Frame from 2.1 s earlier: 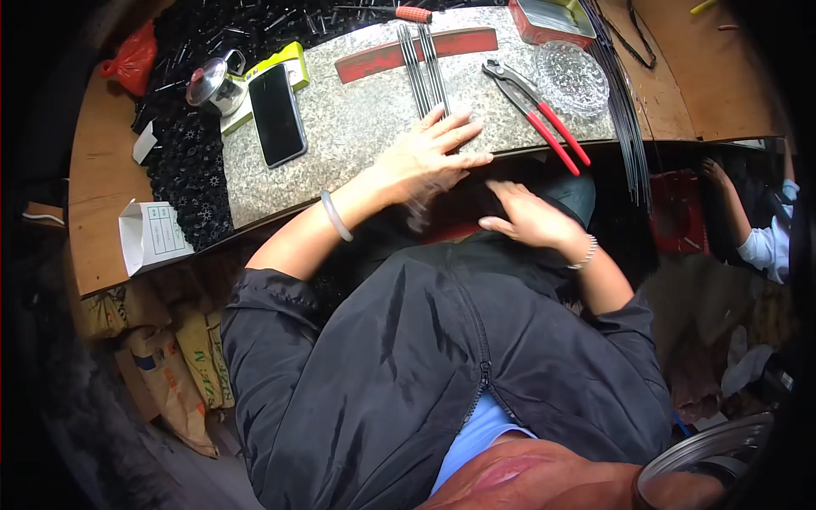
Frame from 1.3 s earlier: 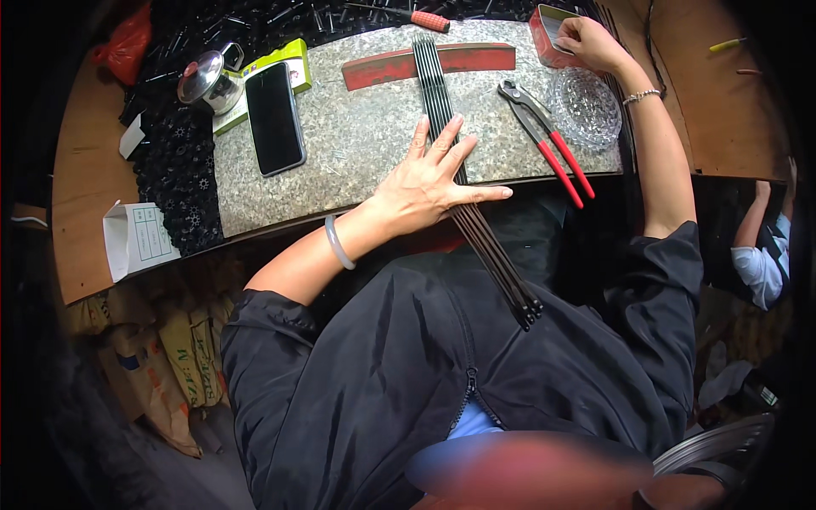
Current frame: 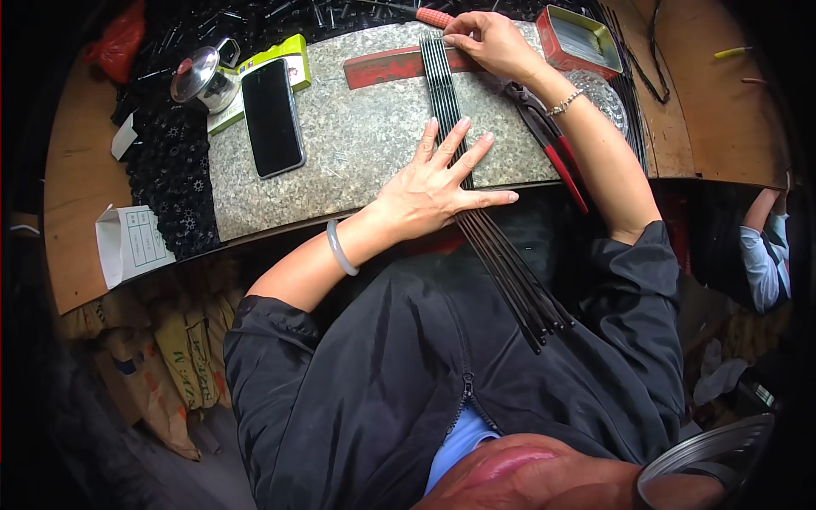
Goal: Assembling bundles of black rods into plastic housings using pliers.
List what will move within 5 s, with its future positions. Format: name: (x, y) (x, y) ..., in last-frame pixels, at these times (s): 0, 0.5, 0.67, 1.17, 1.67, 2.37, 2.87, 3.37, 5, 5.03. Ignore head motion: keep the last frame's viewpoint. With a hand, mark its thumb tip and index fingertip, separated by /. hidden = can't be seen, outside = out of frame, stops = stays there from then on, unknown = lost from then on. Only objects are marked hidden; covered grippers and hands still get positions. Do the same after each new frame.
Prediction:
bundle of black rods: (464, 194) (461, 192) (462, 192) (460, 192) (461, 187) (462, 185) (460, 185) (464, 183) stops
left hand: (468, 196)/(515, 195) (463, 196)/(517, 195) (464, 196)/(517, 194) (464, 200)/(517, 194) (470, 198)/(517, 191) (468, 193)/(516, 183) (466, 194)/(517, 183) (466, 190)/(520, 185) (474, 218)/(515, 184) (478, 224)/(516, 185)
right hand: (447, 38)/(449, 34) (450, 38)/(454, 36) (445, 39)/(451, 35) (448, 37)/(453, 35) (434, 35)/(442, 22) (562, 40)/(563, 36) (457, 25)/(463, 28) (449, 32)/(450, 30) (553, 13)/(557, 8) (559, 21)/(564, 16)

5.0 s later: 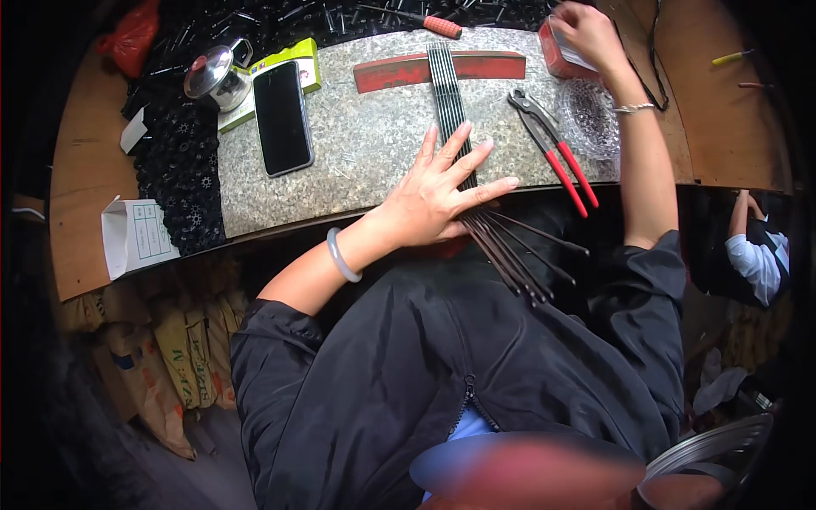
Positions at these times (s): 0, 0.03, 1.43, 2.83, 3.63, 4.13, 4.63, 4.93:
bundle of black rods: (464, 178) (464, 179) (502, 226) (600, 266) (469, 281) (478, 295) (486, 308) (485, 298)
left hand: (475, 219)/(514, 186) (478, 225)/(515, 186) (527, 265)/(543, 238) (506, 238)/(510, 173) (575, 353)/(569, 293) (576, 408)/(606, 262) (340, 25)/(327, 23) (326, 14)/(318, 11)
right hand: (551, 22)/(555, 16) (557, 30)/(561, 24) (590, 269)/(596, 270) (673, 292)/(639, 293) (454, 243)/(446, 224) (507, 245)/(483, 228) (524, 206)/(485, 220) (520, 195)/(484, 210)

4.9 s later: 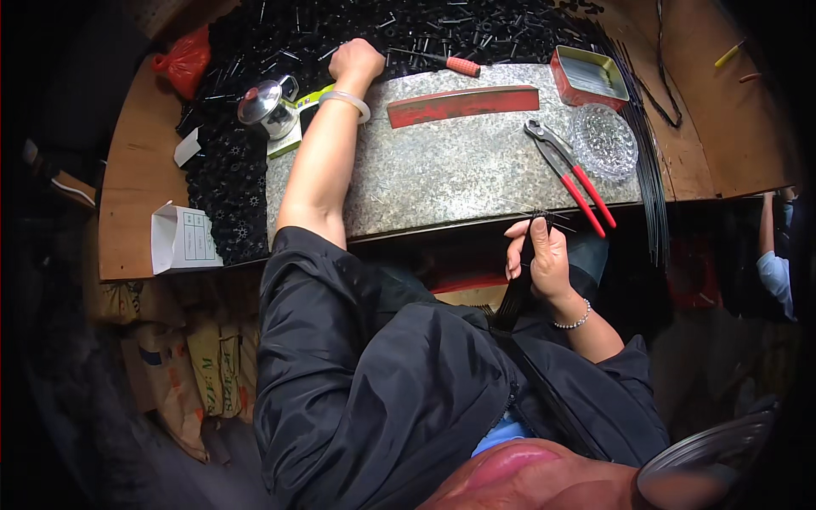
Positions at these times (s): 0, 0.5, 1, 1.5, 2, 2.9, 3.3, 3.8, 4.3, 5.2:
bundle of black rods: (507, 319) (507, 332) (506, 368) stops
slim black plastic housing: hidden hidden (453, 221) (468, 237) (480, 236) (487, 248) (485, 245) (488, 245) (488, 247) (484, 235)
wide black plastic housing: hidden hidden (433, 223) (438, 238) (441, 241) (434, 270) (433, 259) (449, 251) (446, 254) (439, 238)
thin silver wire: (548, 223) (548, 229) (531, 251) (512, 257) (509, 252) (518, 255) (521, 258) (514, 258) (511, 255) (498, 240)
thin silver wire: (548, 214) (546, 222) (520, 240) (505, 247) (506, 242) (516, 250) (518, 252) (515, 251) (508, 249) (496, 238)
left hand: (366, 55)/(359, 52) (388, 55)/(374, 59) (461, 229)/(480, 219) (462, 240)/(482, 239) (484, 247)/(496, 239) (487, 277)/(491, 243) (484, 268)/(484, 238) (479, 268)/(495, 248) (482, 268)/(488, 257) (474, 254)/(485, 243)
right hand: (540, 219)/(508, 235) (543, 234)/(508, 242) (519, 280)/(506, 272) (505, 288)/(491, 283) (501, 283)/(487, 282) (496, 290)/(481, 266) (505, 290)/(480, 275) (512, 287)/(474, 285) (509, 283)/(476, 285) (508, 265)/(472, 297)

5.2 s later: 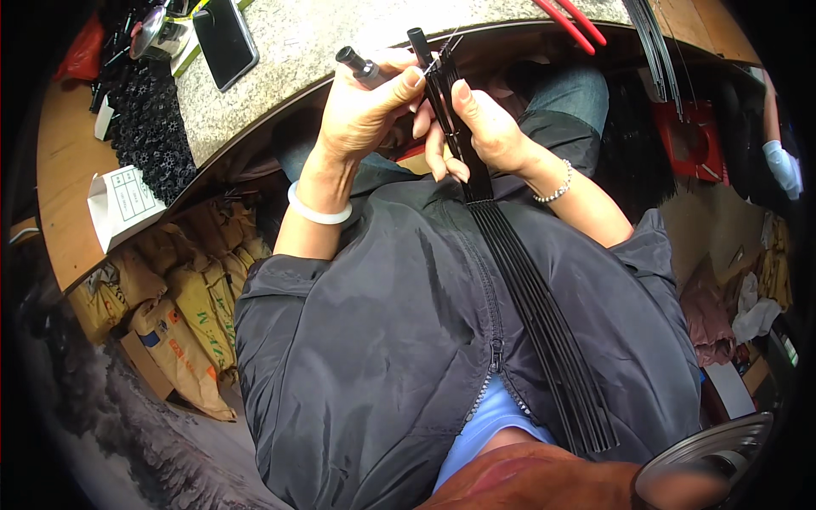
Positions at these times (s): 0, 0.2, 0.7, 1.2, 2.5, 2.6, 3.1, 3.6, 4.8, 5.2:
bundle of black rods: (491, 227) (491, 225) (490, 224) (487, 226) (489, 224) (490, 224) (493, 222) (488, 223) (429, 35) (398, 68)
wide black plastic housing: (362, 68) (364, 63) (368, 123) (397, 21) (412, 24) (416, 24) (441, 31) (449, 30) outside outside
thin silver wire: (444, 54) (450, 51) (459, 56) (454, 62) (462, 60) (464, 59) (481, 56) (481, 60) hidden hidden
thin silver wire: (440, 51) (439, 51) (448, 50) (432, 64) (440, 64) (445, 65) (460, 70) (453, 70) hidden hidden
left hand: (413, 74)/(429, 63) (410, 66)/(418, 52) (414, 78)/(399, 66) (377, 2)/outside (424, 42)/(445, 34) (430, 45)/(447, 36) (467, 137)/(454, 27) (453, 89)/(459, 37) outside (423, 22)/outside
right hand: (464, 79)/(429, 137) (462, 81)/(441, 142) (470, 80)/(447, 137) (461, 90)/(443, 146) (470, 87)/(450, 147) (471, 86)/(452, 146) (483, 89)/(455, 147) (489, 92)/(464, 147) (447, 6)/(406, 54) (417, 47)/(405, 54)

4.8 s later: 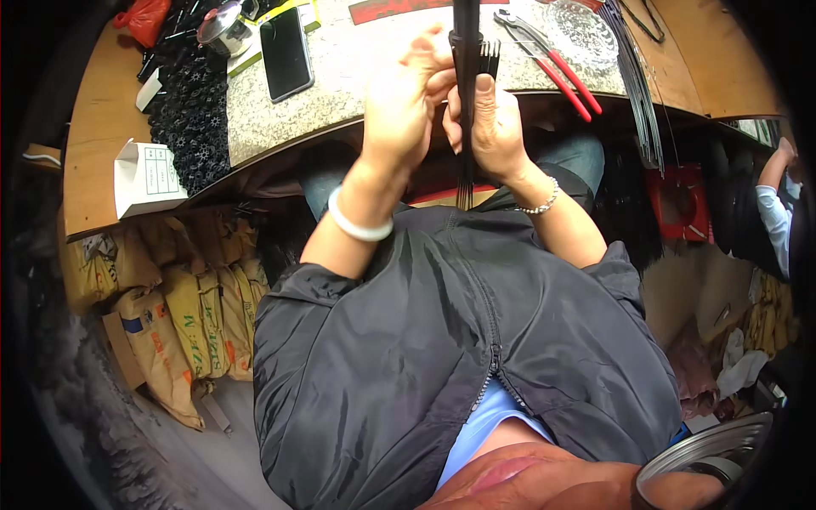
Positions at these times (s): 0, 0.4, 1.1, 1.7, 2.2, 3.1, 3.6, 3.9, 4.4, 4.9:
bundle of black rods: (468, 96) (441, 118) (438, 121) (440, 120) (443, 120) (441, 121) (440, 121) (439, 119) (414, 108) (401, 109)
wide black plastic housing: (465, 36) (458, 47) (436, 51) (441, 53) (446, 57) (427, 58) (429, 61) (426, 62) (401, 49) (381, 52)
thin silver wire: hidden hidden (449, 79) (447, 75) (451, 79) (444, 81) (446, 82) (444, 86) (418, 71) (415, 74)
left hand: (422, 48)/(450, 35) (468, 85)/(452, 58) (441, 84)/(437, 57) (441, 83)/(437, 55) (448, 87)/(446, 59) (449, 85)/(434, 54) (429, 90)/(426, 53) (430, 99)/(432, 55) (369, 71)/(410, 36) (455, 76)/(462, 65)
right hand: (487, 75)/(446, 107) (458, 104)/(446, 108) (452, 106)/(444, 92) (451, 100)/(440, 93) (450, 101)/(441, 95) (450, 110)/(447, 100) (447, 109)/(442, 93) (451, 99)/(439, 97) (426, 131)/(422, 91) (415, 173)/(421, 107)

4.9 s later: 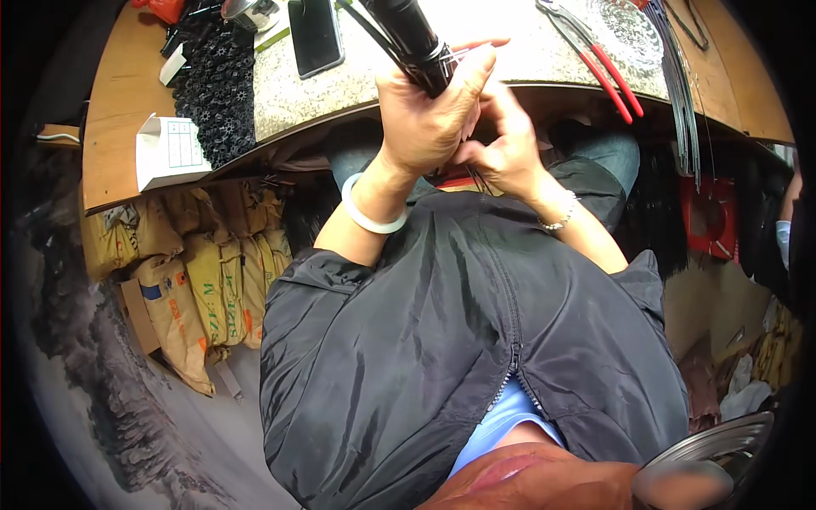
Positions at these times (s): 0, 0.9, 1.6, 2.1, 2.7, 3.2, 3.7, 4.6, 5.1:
bundle of black rods: (433, 92) (425, 98) (409, 77) (416, 74) (420, 95) (425, 101) (426, 102) (413, 83) (422, 83)
red-handled pliers: (590, 54) (590, 54) (583, 65) (545, 95) (536, 131) (540, 165) (538, 133) (573, 85) (572, 91)
wide black plastic housing: (413, 32) (388, 46) (375, 29) (397, 19) (400, 39) (406, 44) (411, 46) (393, 32) (412, 28)
thin silver wire: (449, 56) (455, 83) (429, 57) (431, 46) (446, 73) (455, 88) (445, 85) (423, 64) (433, 62)
left hand: (492, 61)/(500, 50) (466, 67)/(470, 38) (453, 49)/(461, 30) (448, 45)/(463, 39) (471, 66)/(464, 33) (476, 78)/(472, 34) (472, 77)/(479, 63) (466, 52)/(466, 21) (470, 50)/(480, 37)
right hand: (445, 159)/(455, 91) (506, 96)/(499, 113) (597, 126)/(601, 102) (595, 150)/(604, 120) (577, 191)/(573, 134) (583, 251)/(553, 205) (573, 182)/(543, 118) (613, 138)/(614, 110) (622, 137)/(635, 107)

